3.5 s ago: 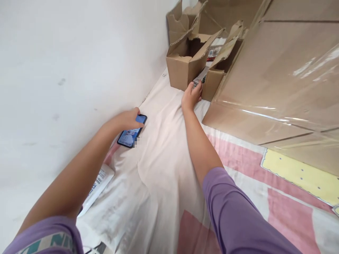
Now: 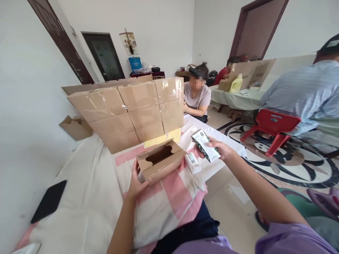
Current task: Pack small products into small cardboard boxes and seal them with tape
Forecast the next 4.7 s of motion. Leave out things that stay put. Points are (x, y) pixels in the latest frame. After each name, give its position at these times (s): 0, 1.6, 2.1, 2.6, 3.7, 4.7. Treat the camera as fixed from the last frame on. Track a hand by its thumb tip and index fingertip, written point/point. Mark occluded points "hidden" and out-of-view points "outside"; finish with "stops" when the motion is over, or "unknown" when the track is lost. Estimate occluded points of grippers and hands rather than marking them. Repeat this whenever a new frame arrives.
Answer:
small brown cardboard box: (160, 162) (167, 177) (161, 169) (163, 168) (164, 168) (161, 167)
white and green product packet: (206, 145) (159, 173) (161, 170) (161, 170) hidden hidden
left hand: (151, 177)/(136, 157) (149, 185)/(138, 163) (148, 180)/(137, 161) (147, 183)/(143, 168) (159, 176)/(161, 172) (200, 168)/(193, 153)
right hand: (202, 142)/(193, 143) (168, 174)/(163, 168) (157, 162)/(151, 163) (193, 166)/(192, 153) (197, 160)/(196, 162) (200, 158)/(195, 164)

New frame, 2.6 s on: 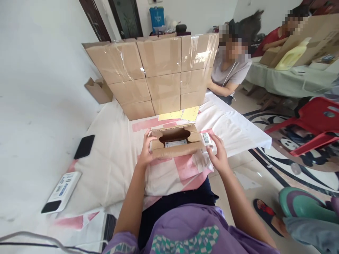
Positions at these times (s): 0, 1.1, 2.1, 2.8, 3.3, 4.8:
left hand: (160, 151)/(158, 138) (172, 147)/(174, 144) (213, 149)/(210, 133) (212, 151)/(209, 135) (212, 150)/(207, 133) (189, 187)/(188, 183)
right hand: (207, 146)/(209, 134) (212, 142)/(210, 143) (217, 140)/(209, 145) (212, 134)/(206, 141) (209, 140)/(208, 143) (209, 141)/(207, 143)

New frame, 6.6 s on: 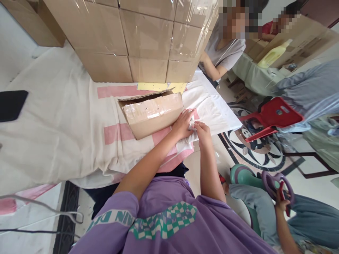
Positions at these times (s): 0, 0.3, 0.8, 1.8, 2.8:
small white product box: (192, 123) (192, 123) (192, 120) (191, 115) (192, 115)
left hand: (191, 128)/(195, 110) (192, 128)/(195, 110) (195, 130)/(192, 108) (191, 125)/(194, 116) (195, 132)/(194, 125)
right hand: (195, 124)/(192, 127) (194, 126)/(192, 128) (197, 127)/(196, 131) (190, 121)/(197, 125) (197, 119)/(203, 122)

